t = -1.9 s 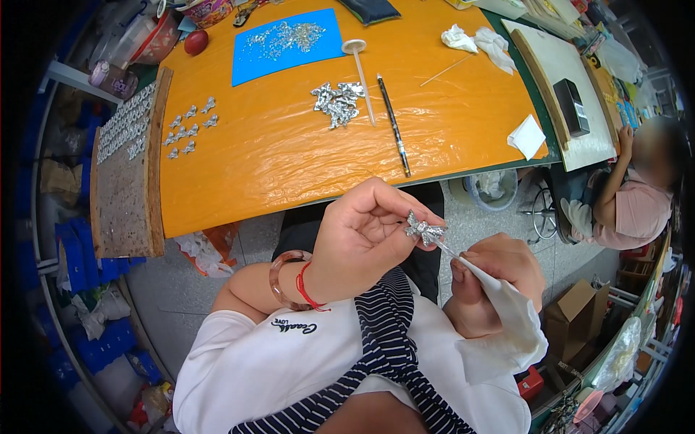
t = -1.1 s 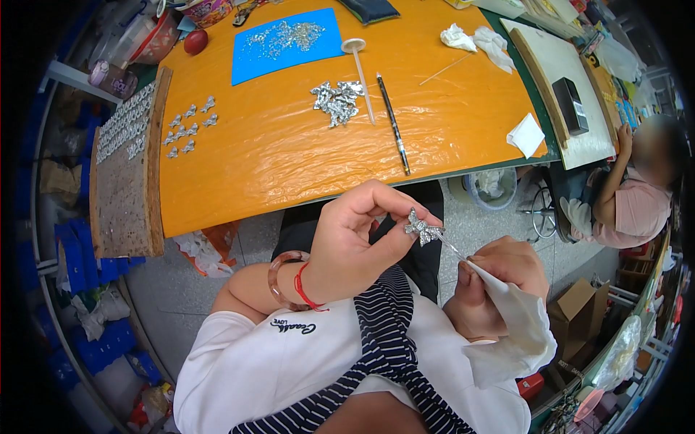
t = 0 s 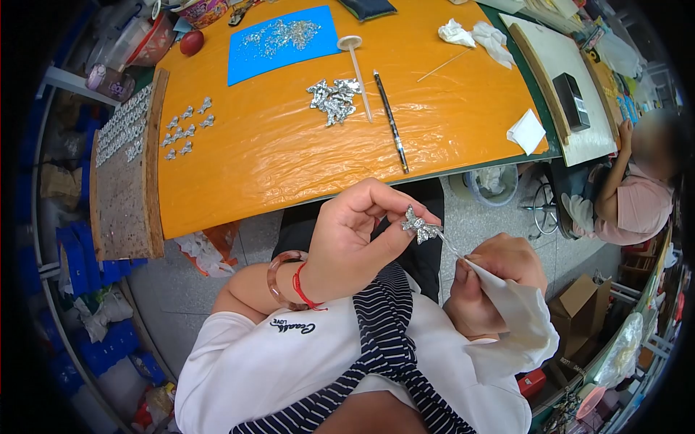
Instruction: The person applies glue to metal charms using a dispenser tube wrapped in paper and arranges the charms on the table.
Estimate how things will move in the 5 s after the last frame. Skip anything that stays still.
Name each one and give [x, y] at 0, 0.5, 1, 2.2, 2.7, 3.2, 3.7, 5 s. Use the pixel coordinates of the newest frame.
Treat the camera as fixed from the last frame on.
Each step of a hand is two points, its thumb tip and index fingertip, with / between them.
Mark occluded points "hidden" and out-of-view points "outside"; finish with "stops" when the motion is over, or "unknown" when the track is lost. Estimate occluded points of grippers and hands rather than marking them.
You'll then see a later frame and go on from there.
glue dispenser wrapped in white paper: [513, 308] [513, 310] [516, 314] [512, 314] [521, 317] [491, 309] [484, 309] [480, 313]
right hand: [447, 257]/[473, 258] [448, 259]/[474, 261] [448, 265]/[475, 264] [446, 267]/[471, 268] [449, 272]/[481, 267] [435, 267]/[472, 269] [438, 263]/[463, 270] [437, 264]/[459, 274]

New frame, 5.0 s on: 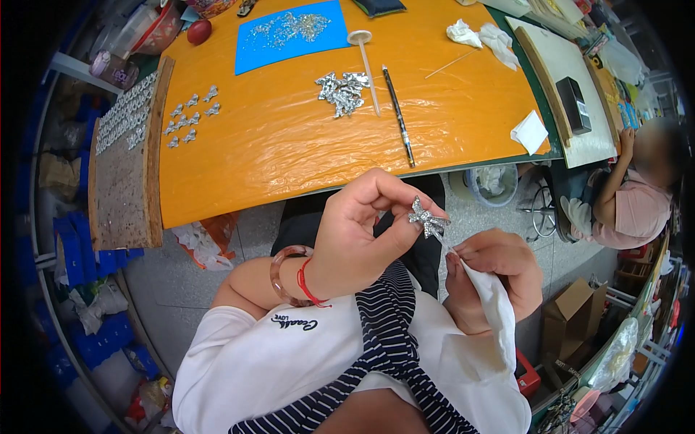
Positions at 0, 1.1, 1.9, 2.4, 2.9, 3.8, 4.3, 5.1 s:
glue dispenser wrapped in white paper: [492, 301] [492, 310] [491, 307] [490, 309] [502, 323] [462, 309] [462, 277] [494, 250]
silver bow charm: [427, 219] [430, 218] [431, 222] [431, 224] [423, 227] [248, 152] [250, 150] [206, 128]
left hand: [407, 225]/[413, 207] [420, 225]/[417, 203] [418, 229]/[417, 208] [417, 231]/[415, 213] [405, 232]/[406, 219] [248, 165]/[230, 136] [244, 155]/[228, 136] [202, 132]/[198, 105]
right hand: [449, 253]/[472, 262] [451, 263]/[474, 272] [451, 256]/[473, 268] [437, 261]/[470, 267] [461, 267]/[493, 281] [437, 262]/[450, 270] [435, 234]/[446, 239] [455, 214]/[467, 213]

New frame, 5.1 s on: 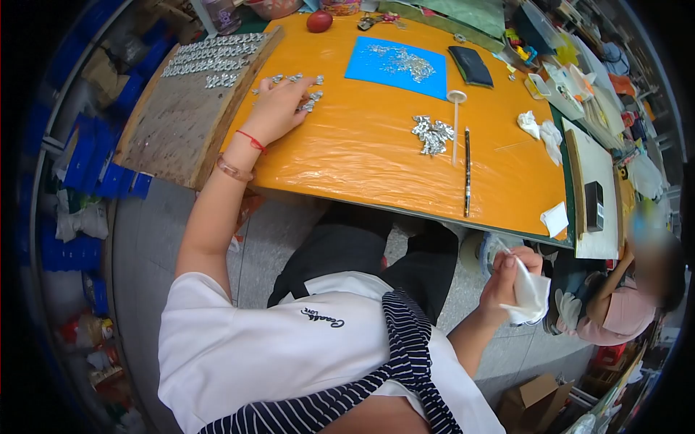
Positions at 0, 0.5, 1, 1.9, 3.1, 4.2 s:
glue dispenser wrapped in white paper: [527, 288] [533, 265] [536, 273] [526, 263] [532, 293] [504, 326]
silver bow charm: hidden hidden hidden hidden [461, 238] [466, 261]
left hand: [304, 108]/[315, 83] [366, 144]/[367, 136] [424, 111]/[429, 105] [416, 126]/[411, 127] [454, 239]/[458, 224] [461, 264]/[458, 251]
right hand: [505, 254]/[513, 256] [516, 256]/[511, 245] [533, 264]/[523, 245] [532, 258]/[507, 243] [513, 277]/[514, 258] [461, 292]/[490, 285]

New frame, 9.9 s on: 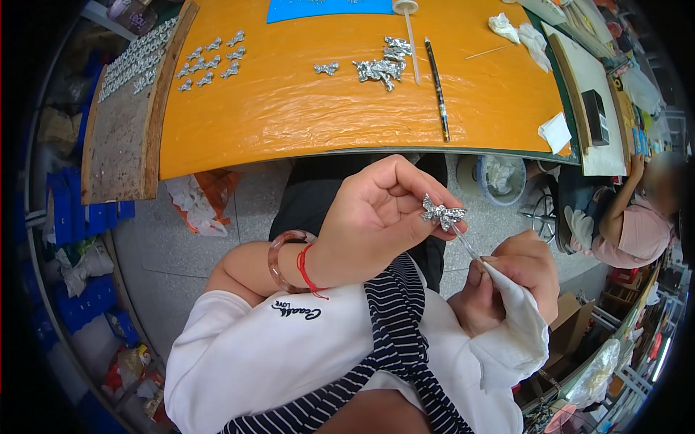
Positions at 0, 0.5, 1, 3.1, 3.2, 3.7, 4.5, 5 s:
right hand: [459, 257]/[487, 262] [456, 257]/[482, 259] [455, 257]/[481, 259] [464, 252]/[487, 257] [464, 251]/[487, 256] [467, 250]/[490, 255] [473, 248]/[499, 254] [477, 247]/[501, 253]

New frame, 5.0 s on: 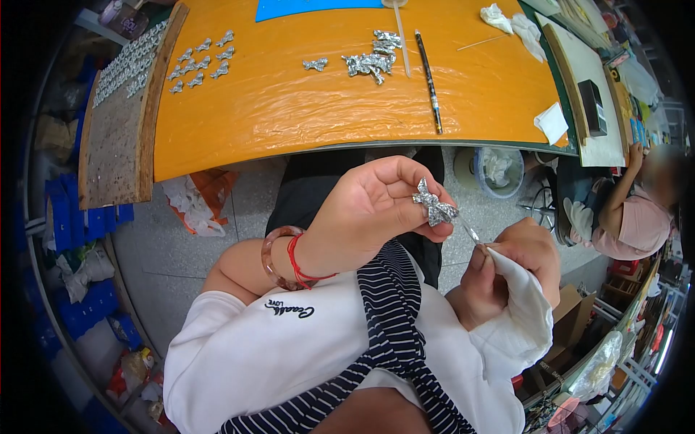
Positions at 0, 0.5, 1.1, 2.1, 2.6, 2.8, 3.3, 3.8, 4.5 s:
glue dispenser wrapped in white paper: [522, 295] [518, 296] [516, 299] [515, 295] [511, 293] [507, 292] [537, 247] [521, 215] [522, 218]
silver bow charm: [433, 204] [433, 206] [435, 208] [437, 210] [437, 212] [436, 213] [294, 99] [253, 103] [262, 99]
left hand: [427, 208]/[429, 188] [423, 213]/[428, 189] [422, 216]/[428, 192] [420, 217]/[430, 195] [426, 216]/[429, 197] [427, 217]/[429, 198] [291, 105]/[293, 98] [252, 116]/[248, 85] [266, 106]/[252, 90]
right hand: [469, 241]/[495, 247] [464, 245]/[492, 248] [463, 245]/[487, 250] [462, 240]/[487, 247] [454, 242]/[481, 248] [451, 240]/[477, 246] [502, 202]/[512, 206] [482, 180]/[489, 182] [483, 185]/[494, 189]

